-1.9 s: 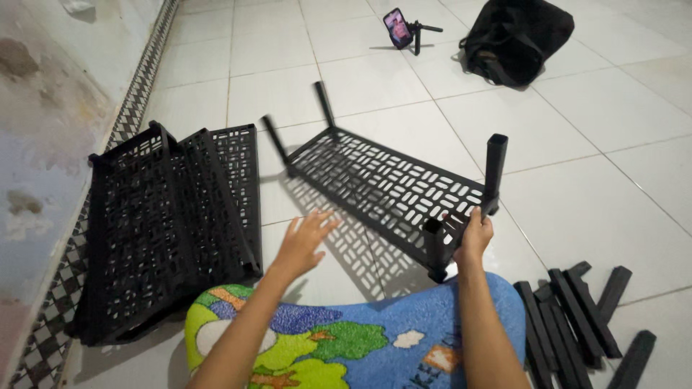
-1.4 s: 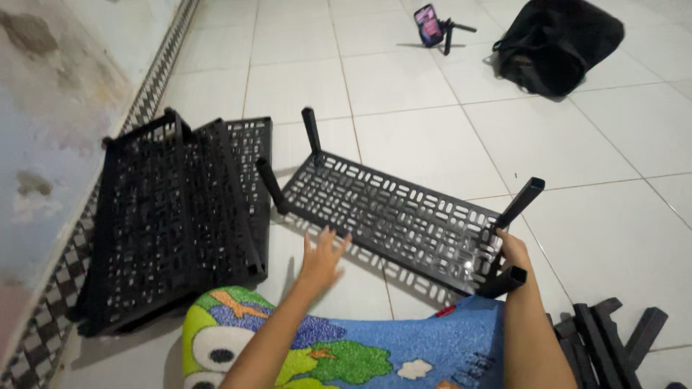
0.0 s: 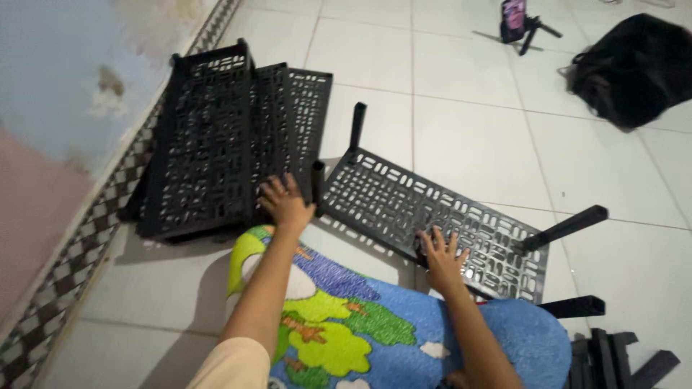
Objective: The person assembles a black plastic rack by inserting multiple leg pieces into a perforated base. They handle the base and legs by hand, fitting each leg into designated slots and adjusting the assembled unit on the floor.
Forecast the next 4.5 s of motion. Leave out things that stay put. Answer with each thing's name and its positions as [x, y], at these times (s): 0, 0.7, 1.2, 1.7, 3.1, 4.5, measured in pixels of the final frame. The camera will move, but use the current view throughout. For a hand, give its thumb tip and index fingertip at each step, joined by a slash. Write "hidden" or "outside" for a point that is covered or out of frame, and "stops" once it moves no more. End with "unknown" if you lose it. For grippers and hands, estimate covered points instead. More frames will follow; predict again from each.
black perforated shelf panel: [265, 140] [251, 121] [239, 117] [331, 92] [480, 183] [457, 183]
left hand: [313, 206]/[285, 174] [267, 159]/[252, 132] [204, 124]/[221, 107] [347, 155]/[332, 107] [333, 142]/[336, 143] [323, 155]/[331, 156]
right hand: [433, 269]/[420, 232] [435, 261]/[419, 228] [432, 263]/[418, 230] [307, 218]/[325, 196] [628, 207]/[619, 219] [630, 254]/[611, 250]

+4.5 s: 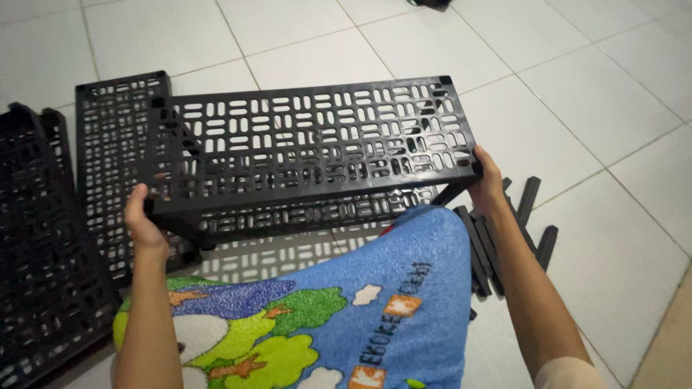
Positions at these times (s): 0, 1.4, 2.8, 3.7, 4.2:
black perforated rack base with legs: [314, 203] [314, 203] [306, 186] [313, 193] [308, 189]
black perforated shelf panel: [314, 146] [333, 172] [303, 135] stops
left hand: [138, 187]/[153, 181] [162, 158]/[170, 150] [196, 161]/[190, 144] [207, 166]/[203, 153] [197, 165]/[197, 152]
right hand: [480, 148]/[466, 149] [438, 62]/[442, 70] [175, 128]/[178, 118] [128, 124]/[117, 93] [152, 151]/[153, 111]

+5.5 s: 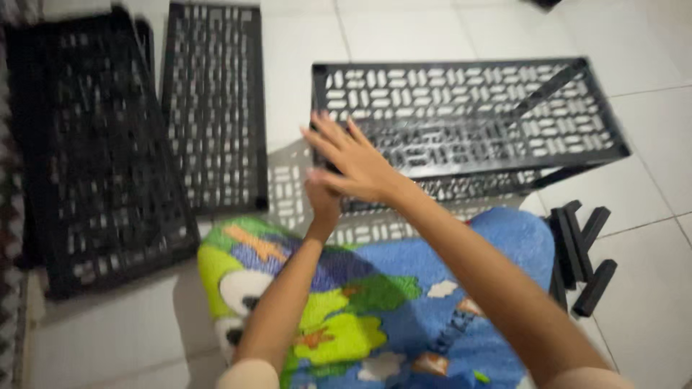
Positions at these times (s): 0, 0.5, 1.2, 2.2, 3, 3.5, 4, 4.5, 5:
black perforated rack base with legs: [430, 162] [415, 147] [343, 109] [355, 125] [361, 122] [365, 122] [406, 151] [403, 169] [415, 194]
black perforated shelf panel: [460, 119] [453, 92] [358, 62] [358, 79] [368, 75] [382, 63] [443, 106] [444, 129] [461, 157]
left hand: [322, 175]/[326, 167] [307, 94]/[273, 94] [389, 210]/[384, 181] [339, 198]/[335, 177] [332, 188]/[326, 183] [335, 187]/[336, 175] [305, 177]/[320, 181] [284, 189]/[298, 192] [525, 191]/[531, 158]
right hand: [314, 174]/[310, 125] [509, 180]/[542, 130] [322, 165]/[325, 101] [399, 144]/[405, 106] [405, 123]/[441, 93] [437, 145]/[427, 154] [374, 180]/[371, 176] [517, 201]/[491, 192] [524, 274]/[544, 269]

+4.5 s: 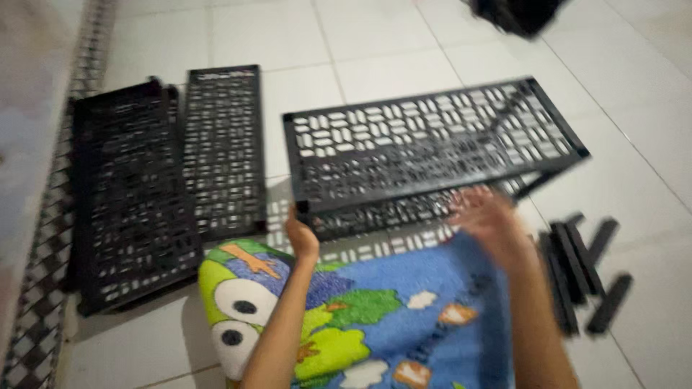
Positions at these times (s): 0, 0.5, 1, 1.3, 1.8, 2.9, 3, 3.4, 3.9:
black perforated rack base with legs: [405, 186] [410, 204] stops
black perforated shelf panel: [432, 144] [437, 164] stops
black plastic leg piece: hidden hidden hidden hidden [549, 206] [234, 212] [236, 216] [248, 226] [279, 216]
black plastic leg piece: hidden hidden hidden hidden [550, 159] [373, 163] stops
black plastic leg piece: hidden hidden hidden hidden [518, 194] [411, 157] [415, 159] [425, 159] [425, 159]
black plastic leg piece: hidden hidden hidden hidden [533, 188] [421, 146] [426, 148] [439, 151] [439, 151]
left hand: [290, 209]/[303, 211] [496, 188]/[497, 157] [491, 198]/[495, 164] [489, 206]/[491, 168] [497, 195]/[492, 177] [250, 179]/[245, 197] [254, 183]/[248, 203] [276, 204]/[264, 223] [307, 201]/[295, 211]
right hand: [493, 199]/[471, 194] [544, 284]/[567, 277] [526, 281]/[578, 269] [531, 273]/[583, 266] [521, 203]/[530, 179] [389, 158]/[408, 138] [397, 164]/[407, 152] [395, 173]/[398, 171] [391, 174]/[395, 172]

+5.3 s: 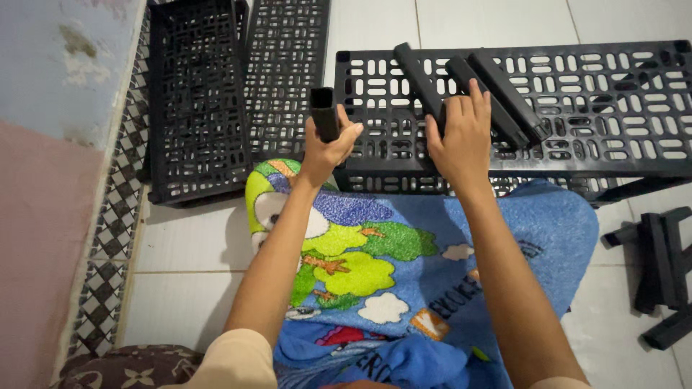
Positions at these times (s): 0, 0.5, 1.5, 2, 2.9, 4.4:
black plastic leg piece: [328, 124] [371, 159] [382, 178] stops
black plastic leg piece: [424, 89] [436, 37] [341, 50] [339, 33] [350, 26] [359, 23]
black plastic leg piece: [487, 103] [487, 103] [487, 103] [487, 103] [487, 103] [518, 116]
black plastic leg piece: [508, 95] [508, 95] [508, 95] [508, 95] [508, 95] [540, 108]
left hand: [360, 128]/[346, 139] [395, 162]/[394, 152] outside/[333, 39] outside/[342, 18] [367, 6]/[367, 23] [379, 22]/[369, 35]
right hand: [429, 119]/[444, 108] [443, 92]/[453, 78] [433, 134]/[431, 131] [419, 134]/[419, 136] [416, 133]/[418, 135] [544, 125]/[563, 115]

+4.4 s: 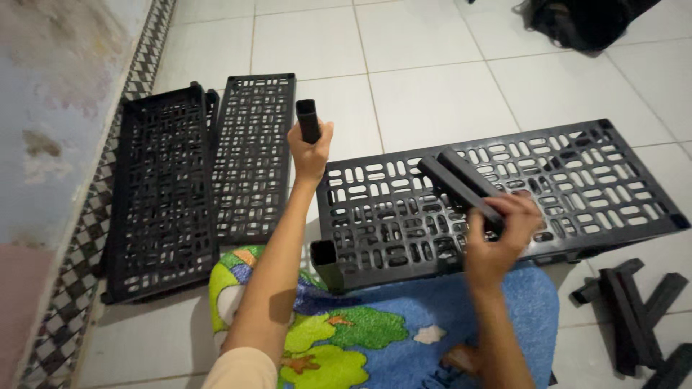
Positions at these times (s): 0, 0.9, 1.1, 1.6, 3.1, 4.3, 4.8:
black perforated rack base with legs: [454, 227] [454, 227] [454, 227] [434, 199] [342, 195] stops
black perforated shelf panel: [492, 202] [492, 202] [492, 202] [440, 155] [335, 169] stops
black plastic leg piece: [329, 266] [329, 266] [329, 266] [269, 132] hidden hidden hidden
black plastic leg piece: [310, 130] [286, 124] [286, 124] [310, 43] hidden hidden hidden
black plastic leg piece: [463, 192] [427, 185] [497, 173] [566, 168] [336, 203] [271, 238] [275, 271]
black plastic leg piece: [480, 185] [443, 178] [512, 167] [584, 167] [349, 192] [362, 187] [370, 187]
left hand: [330, 125]/[322, 135] [399, 290]/[399, 257] [398, 276]/[399, 245] [364, 186]/[355, 168] [364, 187]/[328, 158] [264, 189]/[276, 202] [277, 220]/[288, 237]
right hand: [477, 210]/[489, 203] [440, 206]/[459, 179] [502, 192]/[526, 168] [553, 182]/[592, 175] [354, 217]/[378, 190] [385, 199]/[390, 183] [392, 198]/[396, 181]

